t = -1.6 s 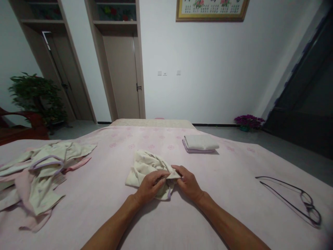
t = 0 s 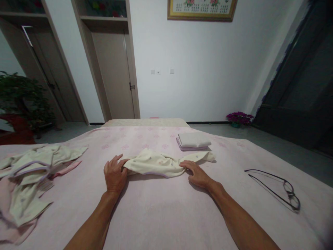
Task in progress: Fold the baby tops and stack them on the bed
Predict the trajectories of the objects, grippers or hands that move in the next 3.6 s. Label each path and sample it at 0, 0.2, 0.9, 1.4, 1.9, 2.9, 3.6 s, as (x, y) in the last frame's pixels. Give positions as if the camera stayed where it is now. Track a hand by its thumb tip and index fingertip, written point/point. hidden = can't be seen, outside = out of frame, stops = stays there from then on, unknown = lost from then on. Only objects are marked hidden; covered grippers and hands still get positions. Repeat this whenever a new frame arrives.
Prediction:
cream baby top with purple collar: (157, 164) (155, 164) (148, 168) (150, 184) (154, 184) (152, 186) (152, 186)
left hand: (126, 165)/(128, 160) (122, 161)/(123, 158) (97, 113)/(97, 117) (123, 152)/(123, 152) (151, 166)/(150, 158) (151, 166)/(151, 158) unknown
right hand: (191, 176)/(180, 166) (185, 165)/(183, 166) (192, 115)/(193, 122) (175, 148)/(177, 153) (193, 154)/(196, 155) (173, 163)/(174, 156) (185, 163)/(184, 156)

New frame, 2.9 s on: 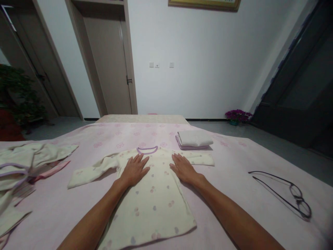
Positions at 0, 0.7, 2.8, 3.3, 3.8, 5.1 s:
right hand: (173, 164)/(173, 156) (186, 165)/(185, 156) (186, 162)/(188, 155) (186, 162)/(188, 155) (188, 162)/(189, 155) (193, 199)/(182, 196)

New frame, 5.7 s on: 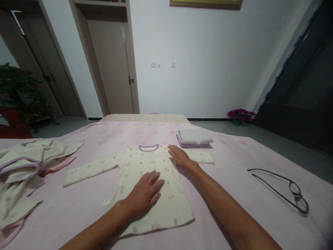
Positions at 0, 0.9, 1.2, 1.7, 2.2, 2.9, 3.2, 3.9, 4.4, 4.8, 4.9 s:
left hand: (158, 193)/(164, 182) (156, 200)/(165, 186) (156, 200)/(165, 186) (157, 200)/(165, 186) (157, 200)/(165, 187) (157, 200)/(165, 187) (156, 200)/(165, 187) (157, 200)/(165, 187) (156, 200)/(165, 187) (158, 219)/(171, 208) (159, 230)/(173, 218)
right hand: (170, 152)/(168, 148) (161, 148)/(162, 143) (175, 156)/(176, 149) (190, 158)/(188, 154) (193, 159)/(188, 158) (184, 160)/(182, 154) (190, 158)/(194, 152) (199, 155)/(206, 151) (167, 165)/(169, 155) stops

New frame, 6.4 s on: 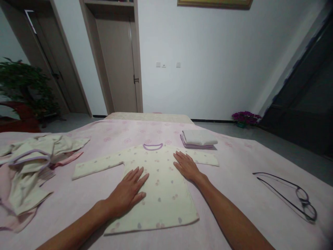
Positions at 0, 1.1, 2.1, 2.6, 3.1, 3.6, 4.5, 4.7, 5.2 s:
left hand: (144, 193)/(149, 175) (148, 155)/(144, 147) (142, 176)/(142, 165) (141, 175)/(142, 165) (137, 173)/(139, 166) (134, 170)/(138, 167) (126, 169)/(128, 167) stops

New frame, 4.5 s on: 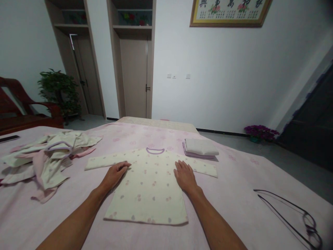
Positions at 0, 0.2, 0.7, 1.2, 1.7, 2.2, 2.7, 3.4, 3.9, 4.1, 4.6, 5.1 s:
left hand: (128, 167)/(130, 166) (128, 167)/(130, 166) (127, 167)/(130, 166) (127, 168)/(130, 166) (127, 170)/(131, 167) (128, 168)/(132, 168) (122, 167)/(122, 159) (135, 154)/(136, 148) (144, 156)/(141, 149) (142, 157)/(141, 150) (119, 161)/(119, 153) (110, 159)/(107, 154)

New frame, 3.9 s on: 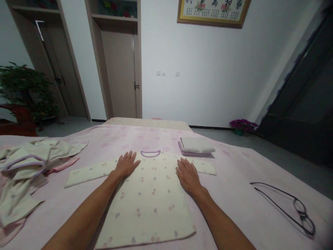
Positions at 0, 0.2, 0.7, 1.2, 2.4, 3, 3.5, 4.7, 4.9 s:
left hand: (139, 161)/(136, 153) (137, 162)/(135, 154) (110, 170)/(110, 160) (99, 169)/(95, 163) (97, 170)/(94, 163) (97, 170)/(95, 163) (97, 170)/(95, 163) (87, 161)/(84, 157) (120, 167)/(118, 156)
right hand: (178, 169)/(179, 162) (188, 167)/(191, 161) (195, 166)/(199, 161) (197, 167)/(197, 163) (158, 158)/(160, 152) (156, 161)/(162, 154) (159, 168)/(164, 159) (163, 169)/(162, 162) (161, 168)/(158, 161)

